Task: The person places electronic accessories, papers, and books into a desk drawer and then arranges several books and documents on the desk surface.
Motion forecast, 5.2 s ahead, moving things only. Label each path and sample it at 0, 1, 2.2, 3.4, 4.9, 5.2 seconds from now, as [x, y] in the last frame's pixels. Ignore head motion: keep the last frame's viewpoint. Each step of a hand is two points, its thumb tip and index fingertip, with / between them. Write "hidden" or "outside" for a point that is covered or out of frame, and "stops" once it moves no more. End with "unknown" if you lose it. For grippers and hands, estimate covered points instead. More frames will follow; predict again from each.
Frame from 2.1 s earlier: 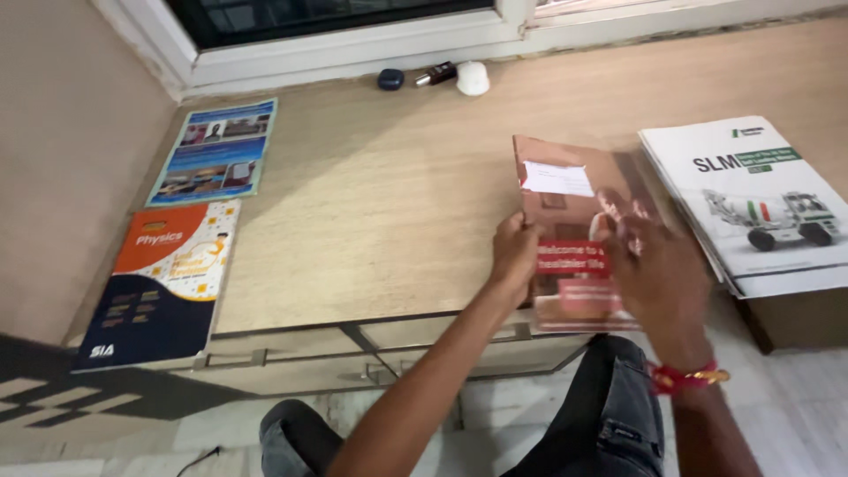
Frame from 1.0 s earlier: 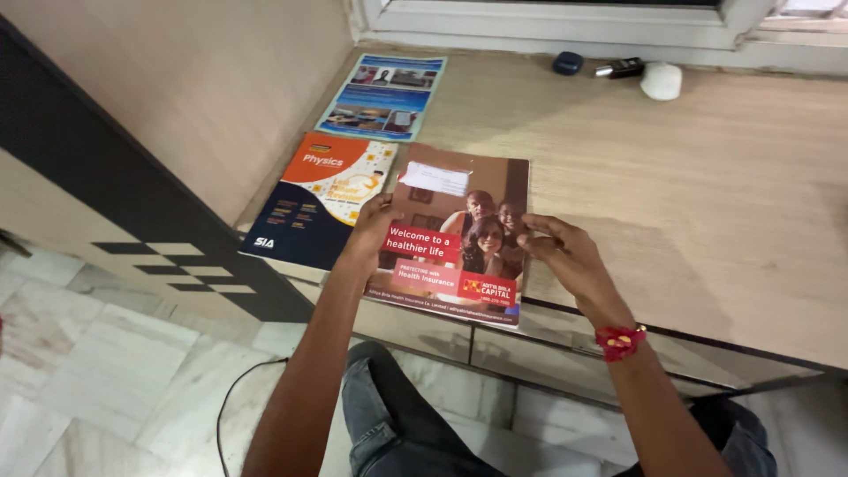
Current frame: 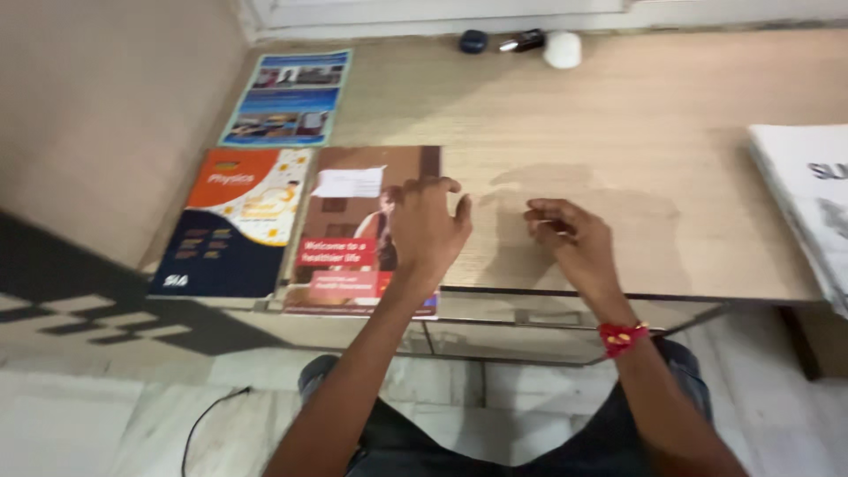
white SLM mixer truck brochure: [815, 199] outside [520, 167] [402, 88] stops
white printed certificate sheet: hidden outside outside outside [681, 152] [558, 204]
left hand: [465, 198]/[457, 192] [728, 232]/[709, 235] [462, 162]/[460, 150] [397, 148]/[383, 125] [479, 222]/[457, 188] [466, 218]/[455, 199]
right hand: [539, 229]/[534, 205] [810, 270]/[821, 251] [607, 203]/[603, 170] [500, 107]/[511, 79] [644, 215]/[633, 201] [528, 266]/[509, 256]

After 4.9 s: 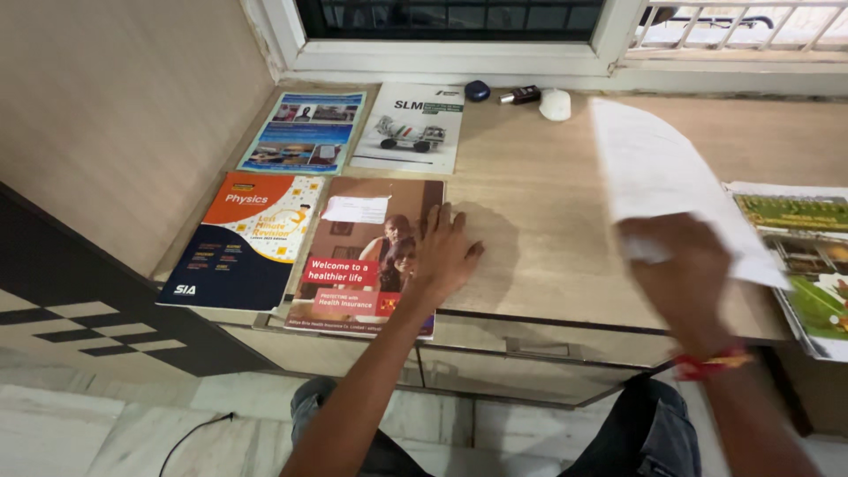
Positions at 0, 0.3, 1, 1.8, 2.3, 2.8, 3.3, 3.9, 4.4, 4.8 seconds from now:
white printed certificate sheet: [669, 186] [557, 229] [527, 242] [511, 251] [508, 243] stops
green illustrated booklet: [802, 258] [802, 258] [802, 258] [802, 258] [802, 258] [802, 258] outside [703, 199] [677, 146] [677, 129]
left hand: [480, 246]/[460, 214] [468, 241]/[458, 223] [447, 248]/[445, 219] [444, 247]/[453, 223] [486, 236]/[486, 233] [566, 250]/[568, 246] [685, 280]/[684, 268] [623, 225]/[624, 219] [610, 184]/[604, 169] [637, 196]/[618, 146]
right hand: [637, 242]/[626, 229] [527, 288]/[510, 277] [496, 293]/[495, 262] [472, 302]/[471, 272] [550, 259]/[554, 241] [793, 302]/outside [815, 303]/[828, 277] [646, 295]/[670, 246] [711, 205]/[709, 190] [705, 176]/[711, 162]

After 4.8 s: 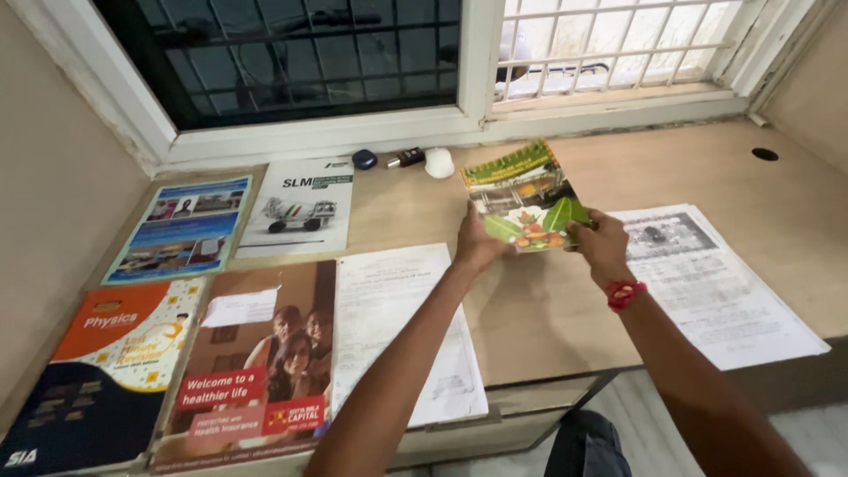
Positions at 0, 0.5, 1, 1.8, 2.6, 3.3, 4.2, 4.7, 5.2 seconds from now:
green illustrated booklet: [523, 199] [529, 189] [524, 173] stops
spiral-bound photocopied document: [709, 281] [709, 281] [709, 281] [709, 281] [688, 286] [546, 281] [422, 190] stops
left hand: [518, 250]/[493, 206] [508, 234]/[500, 218] [502, 219]/[497, 202] [512, 238]/[520, 221] [595, 271]/[598, 280] [485, 267]/[499, 267] [390, 182]/[382, 173] [390, 203]/[382, 195] [414, 208]/[414, 201]
right hand: [570, 222]/[573, 208] [562, 207]/[582, 195] [557, 211]/[571, 184] [633, 288]/[658, 266] [635, 271]/[632, 267] [588, 287]/[606, 272] [469, 188]/[473, 165] [460, 193]/[466, 177] [571, 221]/[578, 199]

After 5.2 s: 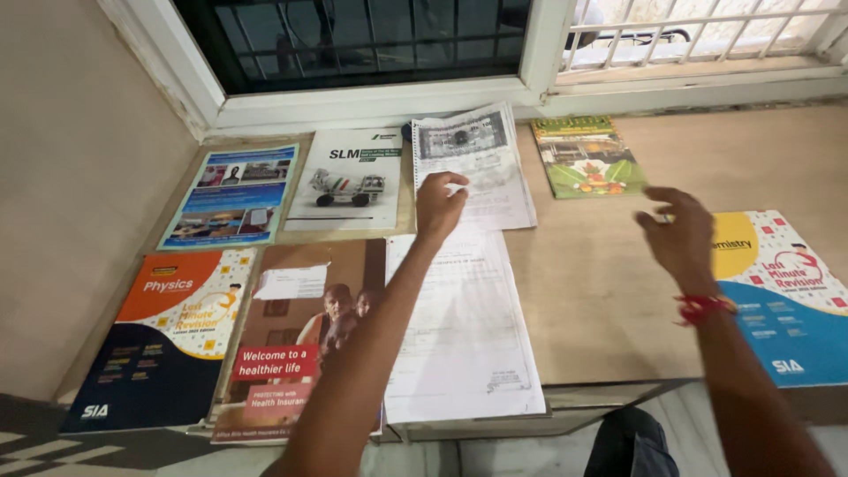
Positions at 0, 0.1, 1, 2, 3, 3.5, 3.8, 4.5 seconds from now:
yellow and blue Chemistry book: [775, 294] [775, 294] [799, 304] [620, 310] [614, 302] [615, 312] [592, 334] [592, 334]
left hand: [464, 191]/[465, 184] [484, 199]/[484, 192] [593, 314]/[595, 303] [576, 285]/[584, 276] [577, 307]/[548, 267] [585, 327]/[562, 292] [536, 360]/[527, 335] [442, 421]/[445, 372]
right hand: [637, 214]/[648, 191] [685, 234]/[694, 214] [743, 291]/[752, 309] [685, 285]/[675, 279] [650, 282]/[666, 267] [676, 291]/[684, 270] [651, 323]/[656, 306] [552, 384]/[523, 372]

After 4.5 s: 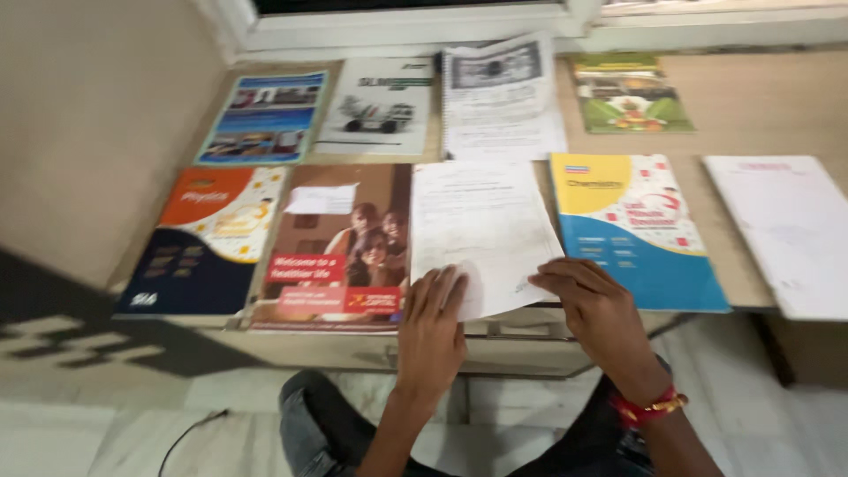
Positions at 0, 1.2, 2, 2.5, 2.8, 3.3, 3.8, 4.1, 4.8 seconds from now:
brown and red health insurance brochure: [338, 242] [338, 242] [338, 242] [338, 242] [338, 242] [338, 242] [340, 258] [373, 267] [490, 254]
white printed certificate sheet: [484, 238] [658, 217] [711, 234] [693, 217] [686, 225] stops
white file with red heading: [788, 232] [788, 232] [832, 224] [820, 215] [819, 230] [738, 220] stops
left hand: [455, 321]/[461, 275] [645, 268]/[663, 244] [684, 289]/[706, 259] [723, 304]/[702, 257] [615, 299]/[603, 255] [370, 359]/[369, 274] [343, 335]/[349, 294] [377, 355]/[381, 306] [440, 295]/[424, 263]
right hand: [562, 290]/[536, 277] [733, 305]/[728, 272] outside [803, 305]/[805, 281] [781, 306]/[771, 282] [504, 338]/[495, 331] [413, 296]/[394, 316] [429, 307]/[424, 294] [549, 301]/[555, 269]

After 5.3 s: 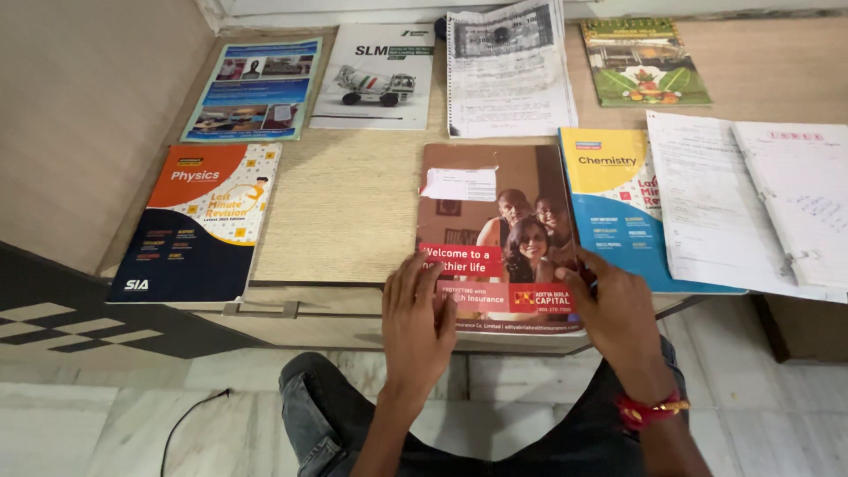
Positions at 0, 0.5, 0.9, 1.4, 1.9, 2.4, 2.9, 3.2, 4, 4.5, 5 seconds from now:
left hand: [448, 298]/[437, 267] [450, 295]/[432, 263] [441, 213]/[416, 175] [448, 216]/[424, 181] [451, 215]/[426, 180] [443, 205]/[426, 179] [430, 193]/[421, 176] [425, 195]/[418, 178] [422, 189]/[414, 177] [431, 196]/[421, 180] [429, 197]/[418, 179]
right hand: [561, 271]/[565, 257] [572, 262]/[569, 242] [512, 229]/[531, 179] [505, 231]/[519, 186] [510, 227]/[519, 187] [511, 216]/[515, 185] [441, 102]/[454, 90] [438, 75]/[471, 63] [436, 72]/[467, 48] [545, 93]/[544, 93] [649, 200]/[687, 182]

